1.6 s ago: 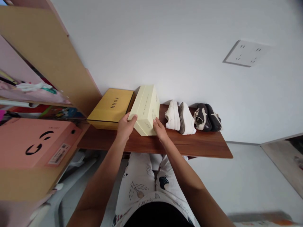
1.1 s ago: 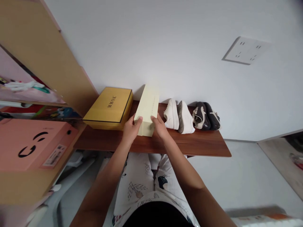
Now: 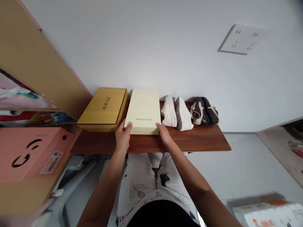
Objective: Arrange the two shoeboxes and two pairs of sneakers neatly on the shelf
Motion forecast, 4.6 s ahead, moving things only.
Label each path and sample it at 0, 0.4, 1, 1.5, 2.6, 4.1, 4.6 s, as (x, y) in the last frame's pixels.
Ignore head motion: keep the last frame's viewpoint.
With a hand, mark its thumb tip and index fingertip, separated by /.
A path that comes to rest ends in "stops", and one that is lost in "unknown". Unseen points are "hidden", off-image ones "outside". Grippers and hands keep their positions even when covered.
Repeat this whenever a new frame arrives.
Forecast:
left hand: (131, 123)/(128, 119) (131, 124)/(128, 120) (130, 124)/(125, 121) (176, 129)/(163, 118) (172, 119)/(172, 118) (204, 123)/(204, 118) (201, 120)/(201, 119)
right hand: (157, 123)/(153, 120) (155, 123)/(152, 120) (157, 122)/(156, 119) (188, 126)/(191, 122) (182, 125)/(182, 120) (213, 119)/(217, 116) (207, 123)/(208, 120)

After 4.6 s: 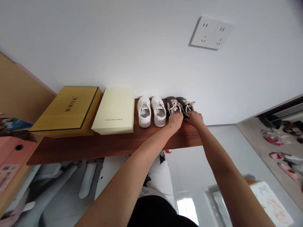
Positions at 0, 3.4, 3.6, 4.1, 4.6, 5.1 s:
left hand: (178, 118)/(179, 117) (127, 135)/(128, 123) (110, 134)/(96, 125) (121, 137)/(113, 127) (145, 118)/(142, 116) (143, 119)/(143, 120)

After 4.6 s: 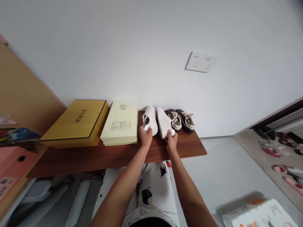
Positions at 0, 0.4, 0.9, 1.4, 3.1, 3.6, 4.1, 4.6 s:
mustard yellow shoebox: (78, 122) (78, 122) (78, 122) (78, 122) (79, 123) (71, 117) (84, 125) (84, 124)
white sneaker: (150, 120) (148, 119) (152, 118) (152, 119) (144, 123) stops
left hand: (148, 128)/(145, 126) (146, 129)/(146, 130) (147, 128)/(146, 130) (155, 133)/(152, 125) (58, 135)/(58, 140) (80, 138)/(68, 137) (94, 151)/(94, 151) (96, 147)/(97, 148)
right hand: (168, 130)/(170, 131) (168, 134)/(169, 135) (169, 132)/(170, 134) (174, 134)/(179, 133) (96, 142)/(101, 129) (107, 144)/(113, 128) (105, 139)/(115, 125) (105, 139)/(115, 125)

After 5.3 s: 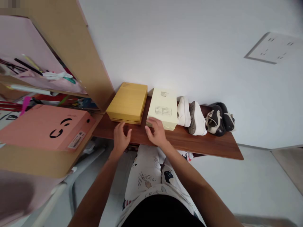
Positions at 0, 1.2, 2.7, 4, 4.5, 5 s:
left hand: (129, 130)/(124, 123) (108, 105)/(112, 107) (96, 103)/(103, 103) unknown
right hand: (146, 128)/(146, 121) (135, 107)/(144, 110) (134, 110)/(138, 108) (138, 106)/(144, 102) (138, 110)/(140, 108) (137, 111)/(139, 112)

